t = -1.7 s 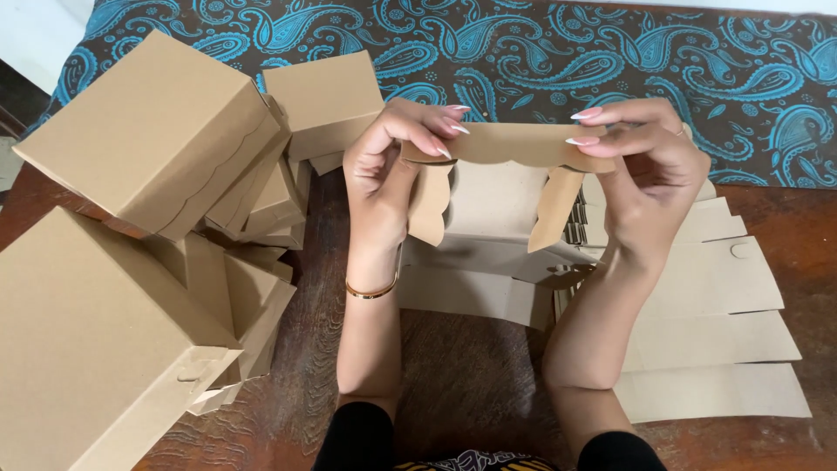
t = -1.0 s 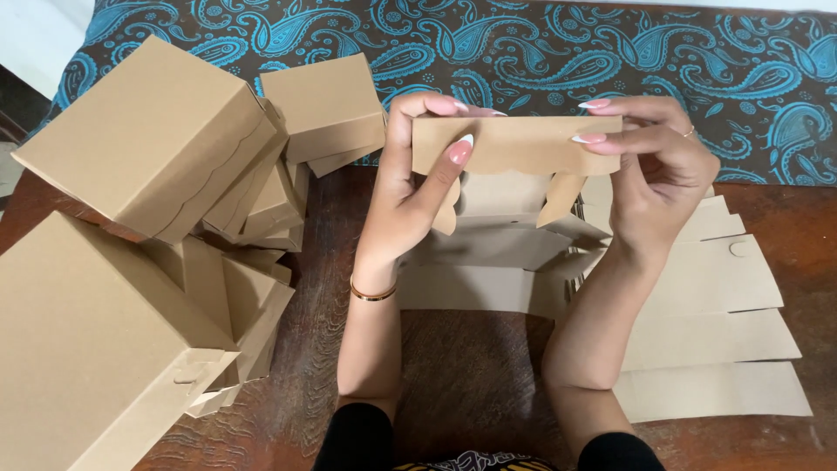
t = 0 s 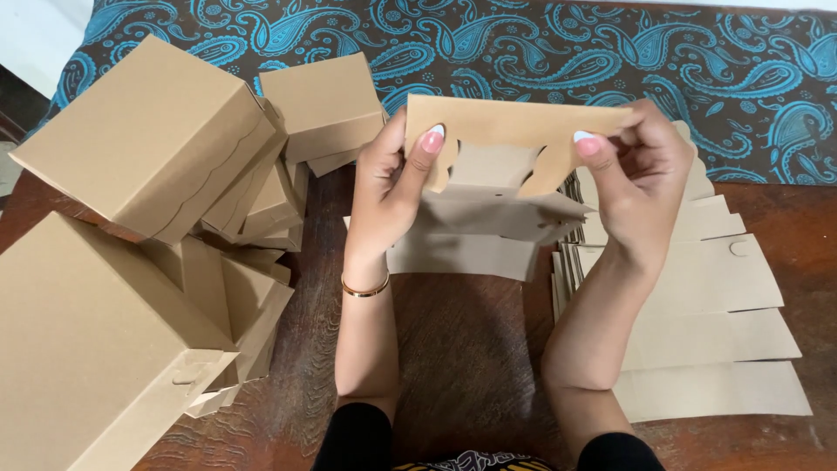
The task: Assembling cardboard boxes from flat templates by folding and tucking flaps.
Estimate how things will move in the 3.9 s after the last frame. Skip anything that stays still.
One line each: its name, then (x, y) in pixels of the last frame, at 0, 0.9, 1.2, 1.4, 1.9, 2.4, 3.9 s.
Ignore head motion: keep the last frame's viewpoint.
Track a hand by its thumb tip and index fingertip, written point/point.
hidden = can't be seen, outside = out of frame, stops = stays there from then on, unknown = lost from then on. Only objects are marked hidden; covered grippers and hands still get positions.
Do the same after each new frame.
brown cardboard box template with scalloped flaps: (490, 186) (486, 190) (486, 187) (494, 189) (507, 174) (536, 165) (509, 160)
left hand: (434, 135)/(449, 127) (456, 154)/(453, 159) (444, 145)/(452, 144) (438, 142)/(451, 156) (417, 154)/(447, 131) (461, 191)/(462, 194) (435, 155)/(413, 177)
right hand: (583, 133)/(604, 148) (548, 144)/(567, 149) (561, 136)/(566, 141) (610, 122)/(582, 139) (651, 112)/(621, 126) (695, 101)/(669, 130) (635, 122)/(606, 135)

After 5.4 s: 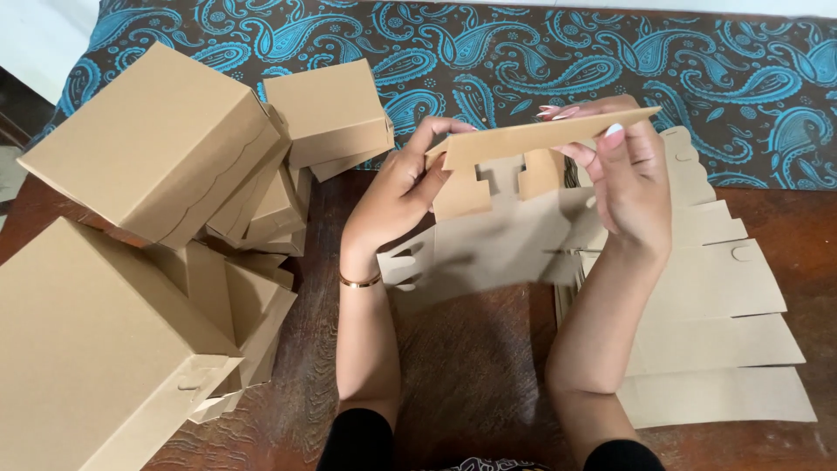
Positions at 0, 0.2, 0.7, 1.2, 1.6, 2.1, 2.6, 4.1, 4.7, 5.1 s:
brown cardboard box template with scalloped flaps: (507, 199) (509, 216) (512, 231) (492, 210) (487, 204) (479, 186) (487, 184) (463, 173) (459, 164) (477, 168)
left hand: (449, 163)/(469, 139) (447, 168)/(482, 144) (434, 192)/(478, 159) (425, 145)/(427, 89) (424, 136)/(422, 90) (397, 131)/(382, 57) (431, 153)/(422, 64) (405, 117)/(378, 69) (433, 131)/(368, 51) (446, 142)/(402, 67)
right hand: (616, 132)/(579, 120) (605, 142)/(579, 124) (593, 174)/(576, 159) (579, 161)/(530, 151) (554, 192)/(521, 144) (577, 143)/(536, 96) (579, 150)/(536, 93) (540, 177)/(531, 132) (515, 183)/(515, 137) (586, 165)/(579, 113)

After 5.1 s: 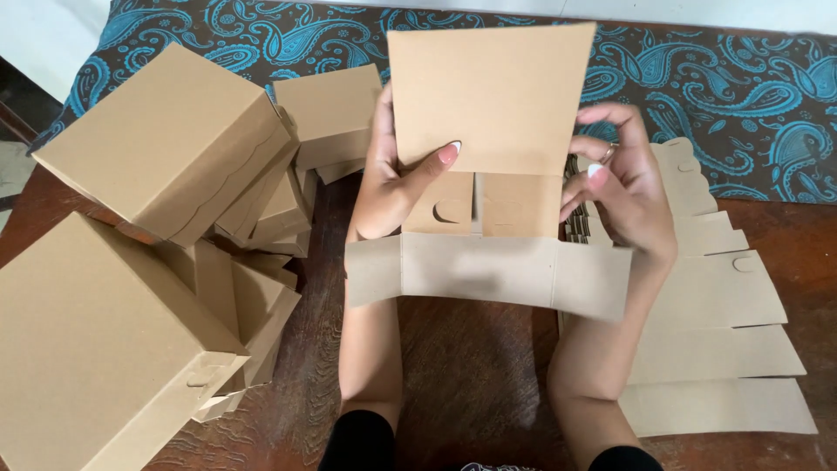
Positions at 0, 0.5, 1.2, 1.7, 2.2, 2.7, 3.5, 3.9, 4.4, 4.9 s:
brown cardboard box template with scalloped flaps: (481, 173) (522, 157) (560, 149) (552, 140) (499, 120) (490, 122) (467, 107) (475, 101) (491, 97) (509, 108)
left hand: (451, 147)/(410, 72) (394, 107)/(450, 67) (508, 177)/(500, 85) (499, 167)/(480, 73) (466, 143)/(418, 57) (465, 160)/(413, 62) (431, 148)/(391, 58) (437, 162)/(413, 68) (452, 127)/(433, 75) (461, 128)/(452, 98)
right hand: (589, 172)/(583, 121) (595, 113)/(621, 74) (637, 108)/(658, 72) (660, 120)/(682, 45) (589, 200)/(593, 88) (556, 165)/(551, 105) (553, 183)/(519, 135) (545, 167)/(519, 166) (541, 118)/(584, 122) (567, 117)/(564, 87)

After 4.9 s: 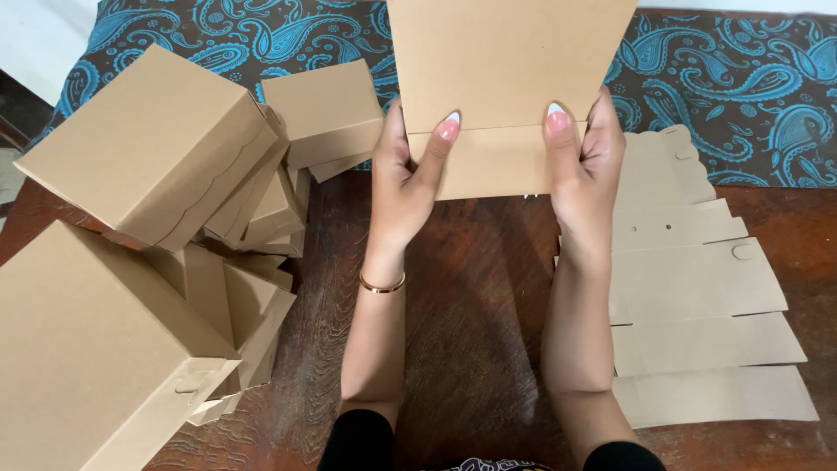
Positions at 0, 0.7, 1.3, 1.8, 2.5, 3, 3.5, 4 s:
brown cardboard box template with scalloped flaps: (500, 99) (497, 101) (464, 117) (476, 103) (506, 114) (505, 140) (505, 168) (463, 143)
left hand: (451, 121)/(442, 91) (442, 115)/(435, 108) (445, 143)/(446, 124) (443, 126)/(374, 57) (438, 119)/(403, 85) (419, 121)/(421, 90) (402, 139)/(428, 73) (408, 118)/(416, 105)
right hand: (558, 107)/(555, 76) (557, 104)/(555, 125) (525, 144)/(540, 159) (534, 113)/(552, 104) (570, 108)/(594, 116) (594, 103)/(606, 154) (598, 114)/(569, 123) (519, 127)/(555, 78)

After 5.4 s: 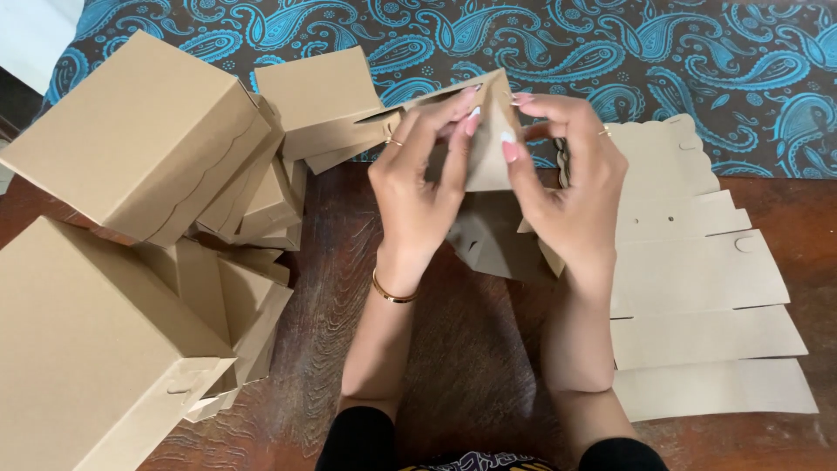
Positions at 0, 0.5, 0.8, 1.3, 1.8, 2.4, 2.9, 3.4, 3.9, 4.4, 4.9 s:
brown cardboard box template with scalloped flaps: (487, 170) (513, 181) (517, 181) (505, 172) (499, 161) (497, 168) (549, 153) (536, 157) (521, 141) (539, 146) (537, 143)
left hand: (468, 121)/(471, 99) (506, 138)/(495, 104) (515, 145)/(511, 109) (509, 143)/(505, 108) (513, 146)/(512, 109) (525, 151)/(527, 111) (533, 157)/(541, 127) (504, 158)/(453, 56) (506, 144)/(455, 51) (506, 142)/(493, 136) (491, 138)/(506, 134)
right hand: (513, 139)/(527, 111) (552, 114)/(554, 135) (543, 115)/(552, 141) (534, 117)/(543, 145) (541, 116)/(543, 141) (543, 119)/(557, 121) (618, 94)/(646, 94) (663, 94)/(660, 95) (555, 118)/(556, 107) (572, 113)/(586, 103) (569, 104)/(619, 95)

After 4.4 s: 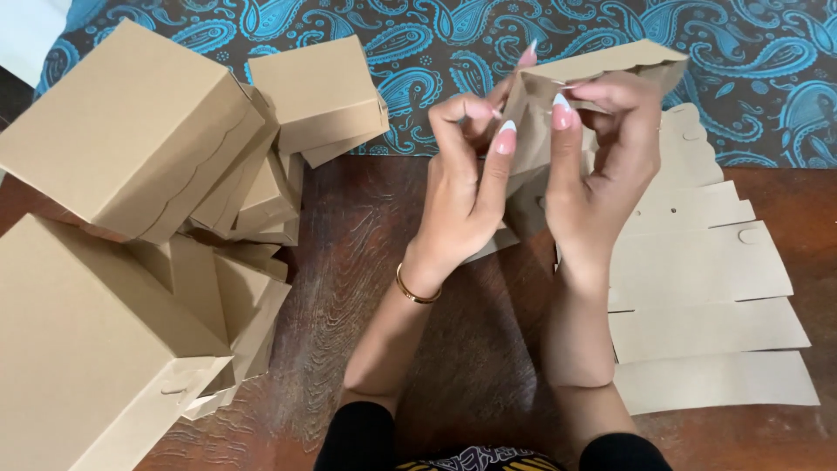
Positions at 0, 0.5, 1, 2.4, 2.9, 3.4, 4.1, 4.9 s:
brown cardboard box template with scalloped flaps: (539, 137) (536, 135) (524, 118) (516, 105) (518, 99) (528, 100) (545, 111) (535, 139)
left hand: (504, 134)/(492, 127) (489, 130)/(504, 126) (474, 126)/(481, 129) (475, 137)/(496, 136) (478, 137)/(493, 134) (485, 135)/(495, 95) (540, 146)/(535, 70) (542, 194)/(524, 83)
right hand: (573, 103)/(587, 93) (570, 93)/(621, 84) (534, 112)/(538, 107) (522, 135)/(531, 121) (520, 139)/(530, 123) (522, 142)/(535, 107) (561, 105)/(578, 93) (552, 106)/(597, 55)

